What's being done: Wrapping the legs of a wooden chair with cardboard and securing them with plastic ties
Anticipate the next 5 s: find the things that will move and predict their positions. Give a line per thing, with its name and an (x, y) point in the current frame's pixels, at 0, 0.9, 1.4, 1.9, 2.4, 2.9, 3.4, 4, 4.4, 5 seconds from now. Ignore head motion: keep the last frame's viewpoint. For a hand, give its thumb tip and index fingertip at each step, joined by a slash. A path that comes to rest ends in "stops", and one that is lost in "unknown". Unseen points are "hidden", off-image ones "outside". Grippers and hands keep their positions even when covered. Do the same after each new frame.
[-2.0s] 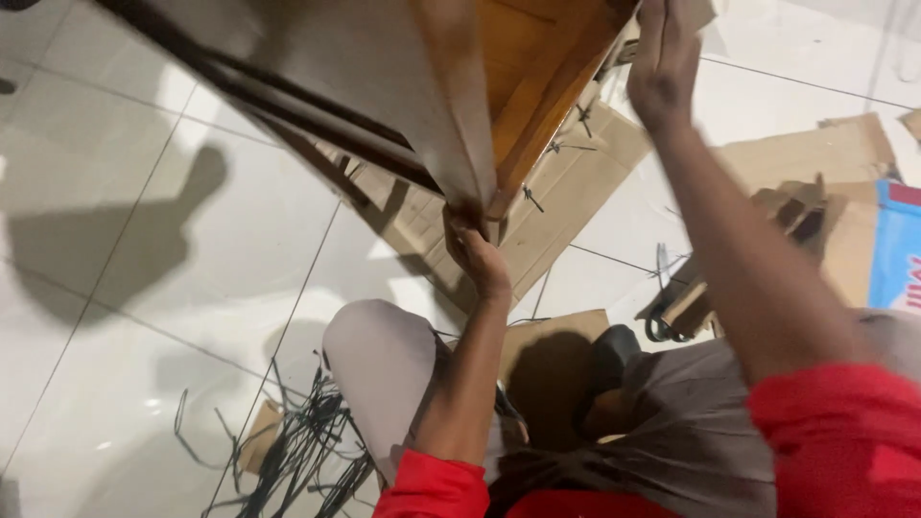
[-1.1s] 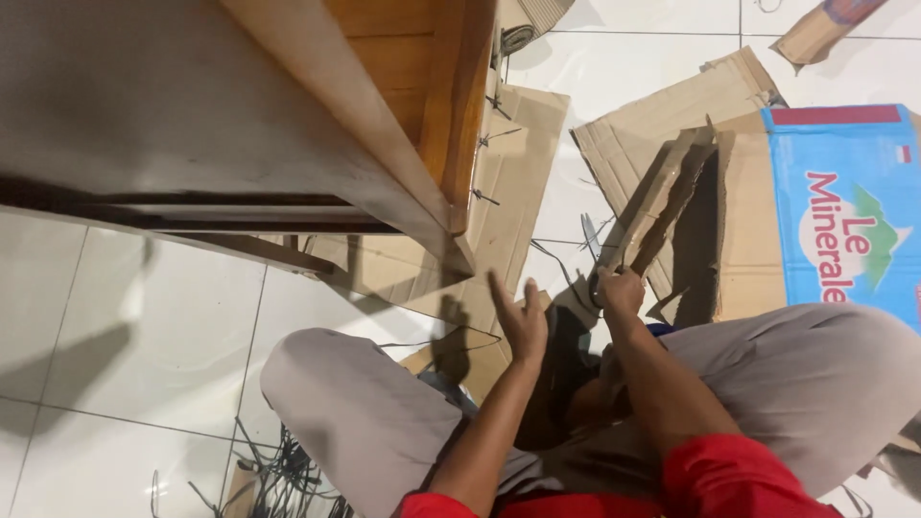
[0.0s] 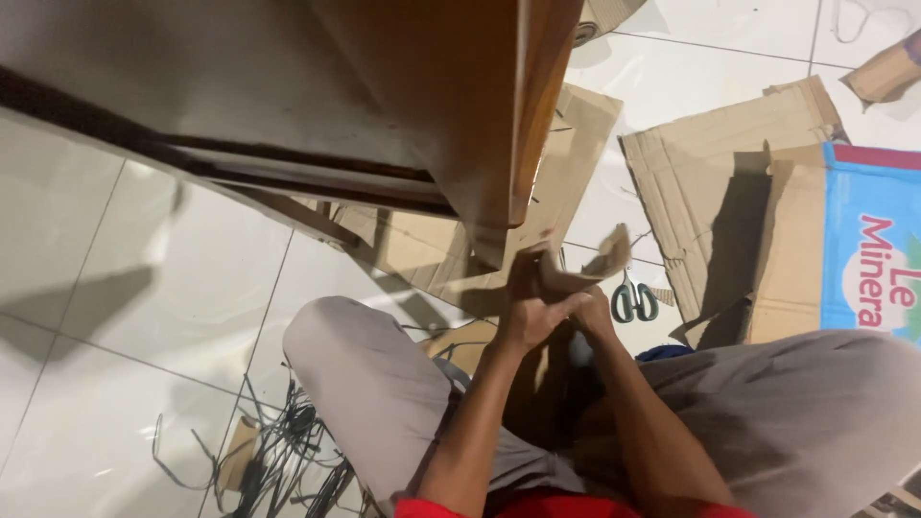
folded brown cardboard strip: (578, 268) (494, 234) (491, 240) (487, 241) (497, 242) (502, 240) (501, 238) (494, 244) stops
left hand: (594, 294)/(553, 240) (536, 233)/(487, 200) (490, 245)/(464, 216) (489, 243)/(457, 215) (504, 239)/(471, 209) (509, 241)/(508, 217) (528, 256)/(512, 228) (509, 244)/(476, 219) (467, 232)/(484, 224) (519, 263)/(508, 228)
right hand: (546, 304)/(547, 294) (530, 237)/(524, 212) (492, 246)/(513, 205) (487, 252)/(511, 213) (496, 253)/(516, 219) (497, 251)/(521, 235) (492, 252)/(504, 223) (484, 261)/(494, 249) (484, 266)/(487, 251) (483, 265)/(486, 255)

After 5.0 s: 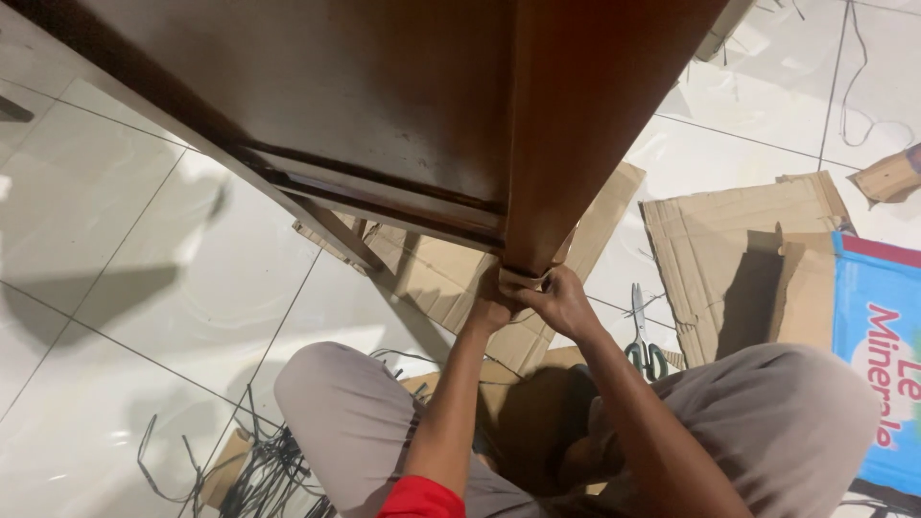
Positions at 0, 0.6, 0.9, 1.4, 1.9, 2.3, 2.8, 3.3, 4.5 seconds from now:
folded brown cardboard strip: (520, 282) (516, 284) (517, 285) (509, 295) stops
black plastic tie: hidden hidden hidden hidden hidden (501, 284) (504, 297) (507, 301) (501, 307)
left hand: (535, 298)/(526, 263) (553, 302)/(530, 266) (534, 296)/(530, 266) (509, 270)/(515, 261) (500, 270)/(510, 273) (475, 262)/(494, 263) (465, 288)/(483, 287) (473, 312)/(492, 313) (504, 325)/(523, 333)
right hand: (508, 297)/(512, 287) (576, 261)/(565, 246) (555, 249)/(551, 258) (549, 282)/(542, 286) (531, 271)/(533, 279) (539, 266)/(537, 271) (547, 280)/(533, 288) (544, 303)/(535, 306) (514, 316)/(513, 307)

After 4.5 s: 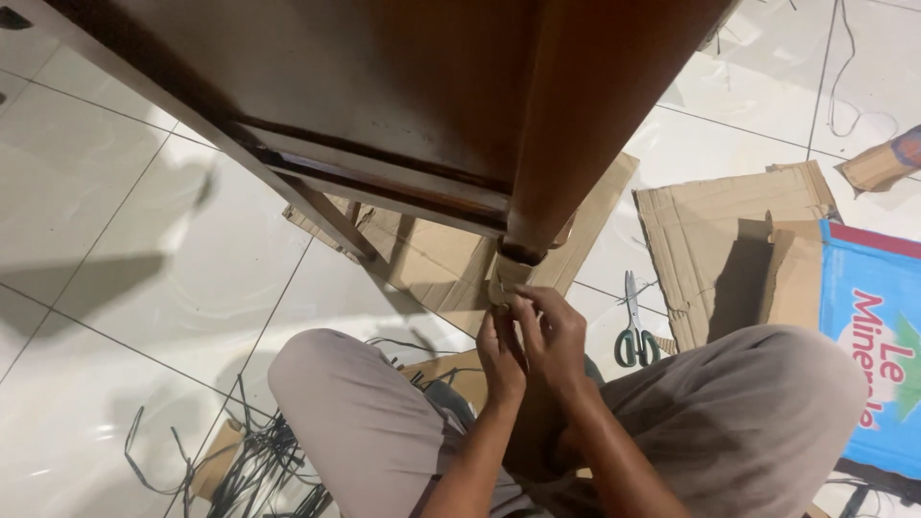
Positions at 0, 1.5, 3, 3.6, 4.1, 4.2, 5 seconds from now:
black plastic tie: (504, 291) (517, 292) (521, 291) (519, 285) (516, 273) stops
left hand: (506, 308)/(525, 317) (509, 297)/(520, 304) (525, 297)/(524, 306) (508, 283)/(518, 288) (503, 278)/(528, 282) (518, 284)/(533, 273) (492, 274)/(498, 288)
right hand: (517, 298)/(516, 290) (527, 316)/(527, 311) (533, 310)/(525, 289) (529, 291)/(530, 293) (528, 293)/(529, 296) (532, 298)/(532, 297) (551, 275)/(551, 266)

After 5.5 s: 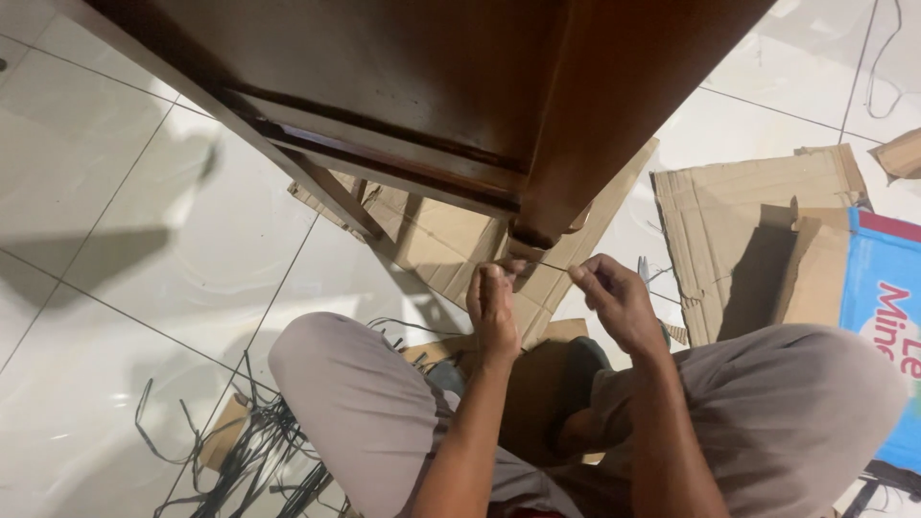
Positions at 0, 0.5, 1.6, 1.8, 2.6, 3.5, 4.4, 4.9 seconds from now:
black plastic tie: (535, 262) (535, 259) (554, 254) (553, 255) stops
left hand: (494, 262)/(510, 281) (490, 251)/(492, 278) (523, 257)/(518, 265) (534, 259)/(535, 266) (556, 283)/(555, 290) (553, 278)/(551, 270) (535, 266)/(541, 268) (547, 262)/(545, 260)
right hand: (576, 273)/(576, 285) (604, 235)/(602, 253) (615, 223)/(623, 238) (601, 230)/(600, 239) (552, 270)/(551, 272) (559, 272)/(556, 269) (552, 268)/(550, 263) (553, 267)/(553, 266)

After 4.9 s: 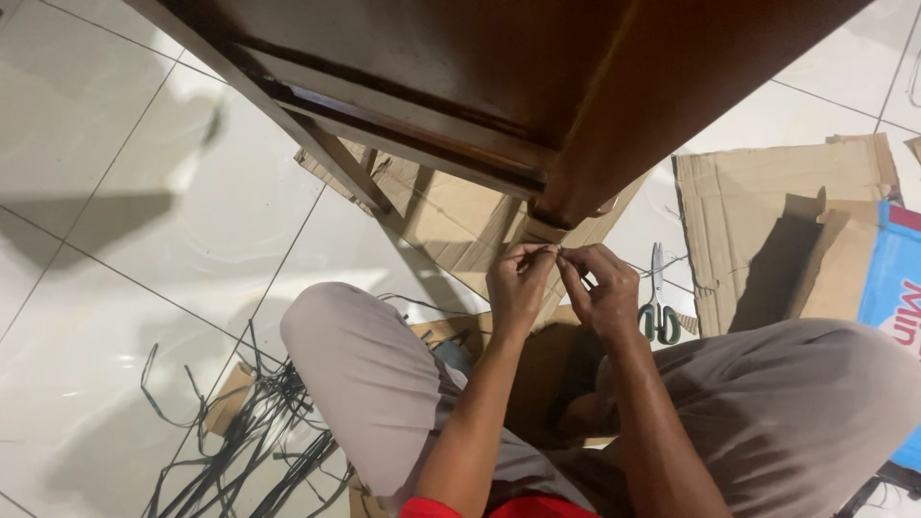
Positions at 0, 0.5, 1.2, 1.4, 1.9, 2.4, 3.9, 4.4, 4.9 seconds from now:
left hand: (553, 253)/(552, 251) (555, 252)/(550, 253) (552, 249)/(549, 254) (549, 250)/(548, 252) (549, 263)/(551, 253) (547, 259)/(547, 252) (534, 242)/(534, 247) (517, 237)/(513, 242) (519, 270)/(514, 270)
right hand: (560, 258)/(559, 258) (563, 256)/(571, 256) (563, 263)/(558, 252) (562, 261)/(556, 253) (557, 258)/(555, 261) (567, 254)/(568, 247) (619, 228)/(606, 229) (636, 242)/(627, 240) (531, 279)/(527, 283)

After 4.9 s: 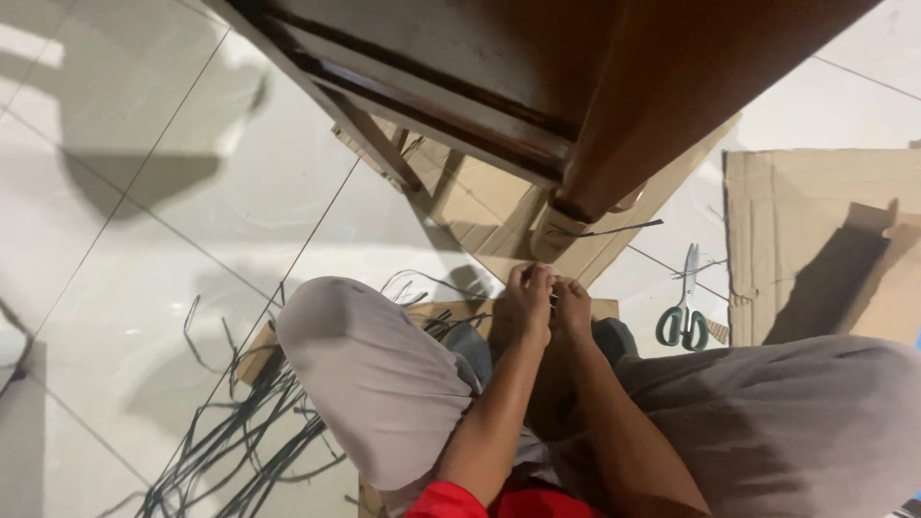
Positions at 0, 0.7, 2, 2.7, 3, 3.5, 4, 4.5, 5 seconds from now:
black plastic tie: hidden hidden (410, 315) (376, 318) (383, 318) (403, 309) (425, 309) (433, 300) (554, 242)
left hand: (546, 264)/(542, 264) (507, 294)/(505, 293) (451, 310)/(449, 308) (394, 323)/(395, 313) (384, 317)/(385, 304) (356, 321)/(352, 312) (369, 310)/(364, 300) (422, 282)/(414, 273) (497, 238)/(489, 229)
right hand: (559, 274)/(555, 278) (513, 276)/(511, 278) (420, 305)/(419, 302) (400, 315)/(401, 310) (408, 316)/(410, 315) (427, 288)/(431, 289) (441, 268)/(450, 268) (431, 302)/(436, 310) (593, 255)/(593, 261)

